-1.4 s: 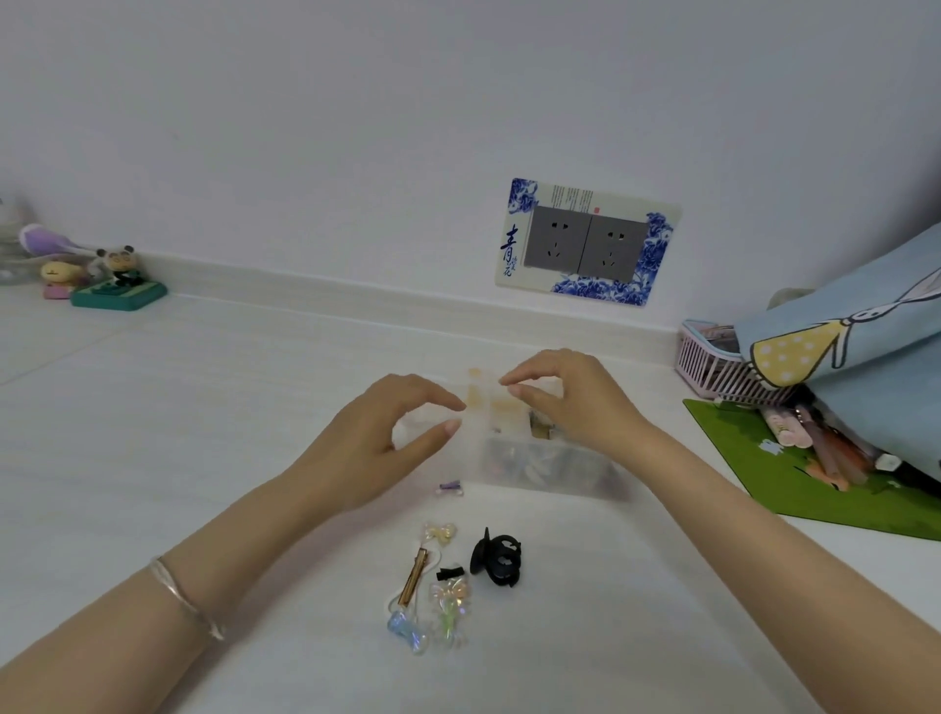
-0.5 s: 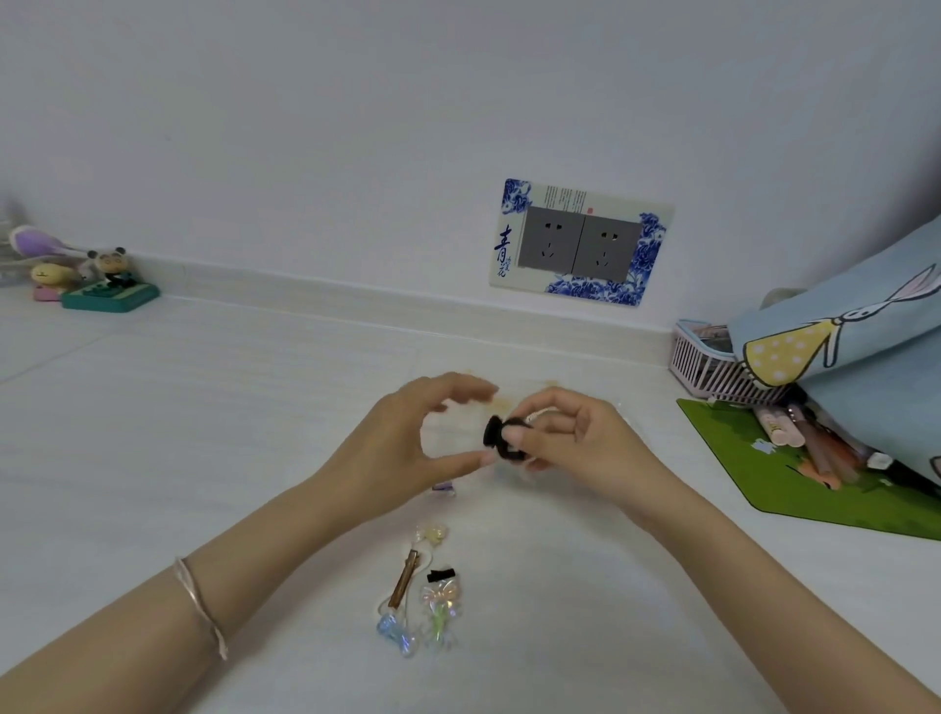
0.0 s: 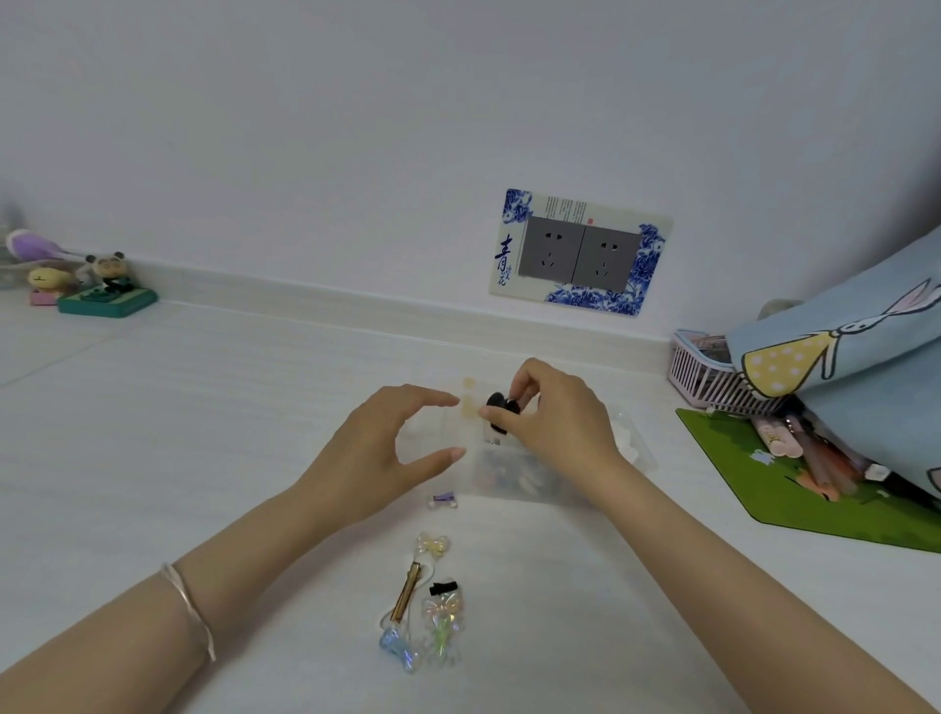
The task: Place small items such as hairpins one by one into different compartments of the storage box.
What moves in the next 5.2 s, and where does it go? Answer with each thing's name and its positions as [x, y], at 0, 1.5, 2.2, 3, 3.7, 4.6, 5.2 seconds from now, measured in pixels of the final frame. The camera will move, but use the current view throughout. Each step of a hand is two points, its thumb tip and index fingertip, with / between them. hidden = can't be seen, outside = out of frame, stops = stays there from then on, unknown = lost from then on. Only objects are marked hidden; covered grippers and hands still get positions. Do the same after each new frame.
large black claw clip: [501, 409] [499, 430] stops
white bow hairpin with gold clip: [406, 593] [400, 592] [423, 546] [418, 560] hidden [411, 550] [411, 550]
small black hair clip: [443, 587] [479, 559] [486, 568] hidden hidden hidden hidden
translucent green hair clip: [441, 640] [441, 640] [441, 640] [441, 640] [441, 640] [444, 593] [528, 429]
left hand: [462, 452]/[462, 400] [428, 565]/[419, 559] [429, 513]/[427, 515] [408, 567]/[416, 556] [437, 601]/[435, 596] [490, 431]/[478, 430] [461, 446]/[462, 425]
right hand: [478, 406]/[512, 402] [459, 574]/[464, 547] [479, 576]/[472, 561] [504, 462]/[497, 464] [506, 494]/[504, 489] [439, 612]/[438, 567] [519, 440]/[522, 419]

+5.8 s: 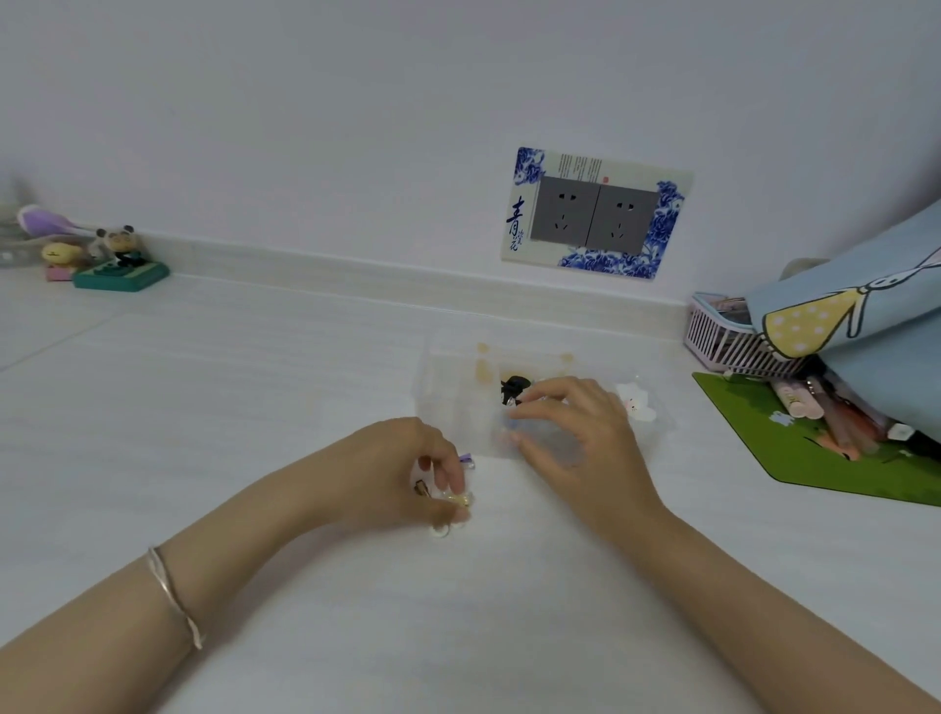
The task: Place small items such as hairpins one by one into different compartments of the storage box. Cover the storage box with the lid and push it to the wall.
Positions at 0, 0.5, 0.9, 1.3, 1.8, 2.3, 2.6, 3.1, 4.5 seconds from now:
white bow hairpin with gold clip: [432, 508] [432, 508] [432, 508] [432, 508] [427, 514] [466, 442] [485, 359] hidden hidden
translucent yellow hair clip: [459, 501] [430, 416] [516, 377] hidden hidden hidden hidden hidden hidden
small purple hair clip: [466, 461] [483, 478] [532, 476] [554, 384] hidden hidden hidden hidden hidden
left hand: [474, 515]/[467, 500] [439, 426]/[431, 417] [521, 385]/[516, 376] [480, 407]/[486, 376] [429, 519]/[442, 496] [466, 442]/[470, 450] [433, 340]/[445, 346] [420, 354]/[409, 339] [486, 385]/[495, 367]
right hand: [515, 429]/[508, 416] [464, 485]/[454, 464] [517, 480]/[505, 481] [551, 394]/[547, 372] [557, 398]/[550, 373] [494, 432]/[482, 408] [507, 346]/[499, 343] [513, 334]/[505, 332] [609, 421]/[598, 376]

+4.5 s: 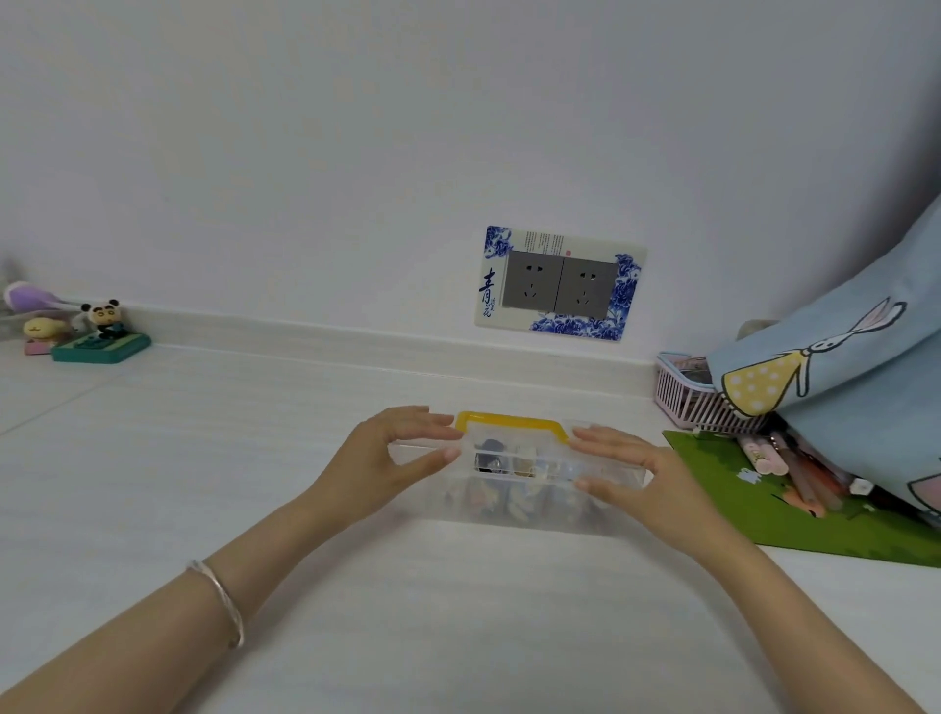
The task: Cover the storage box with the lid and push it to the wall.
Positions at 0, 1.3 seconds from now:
large black claw clip: [491, 455] [570, 391]
clear plastic storage box with yellow-handled lid: [516, 474] [589, 406]
left hand: [454, 457]/[465, 438] [555, 398]/[550, 373]
right hand: [575, 490]/[563, 444] [647, 423]/[660, 378]

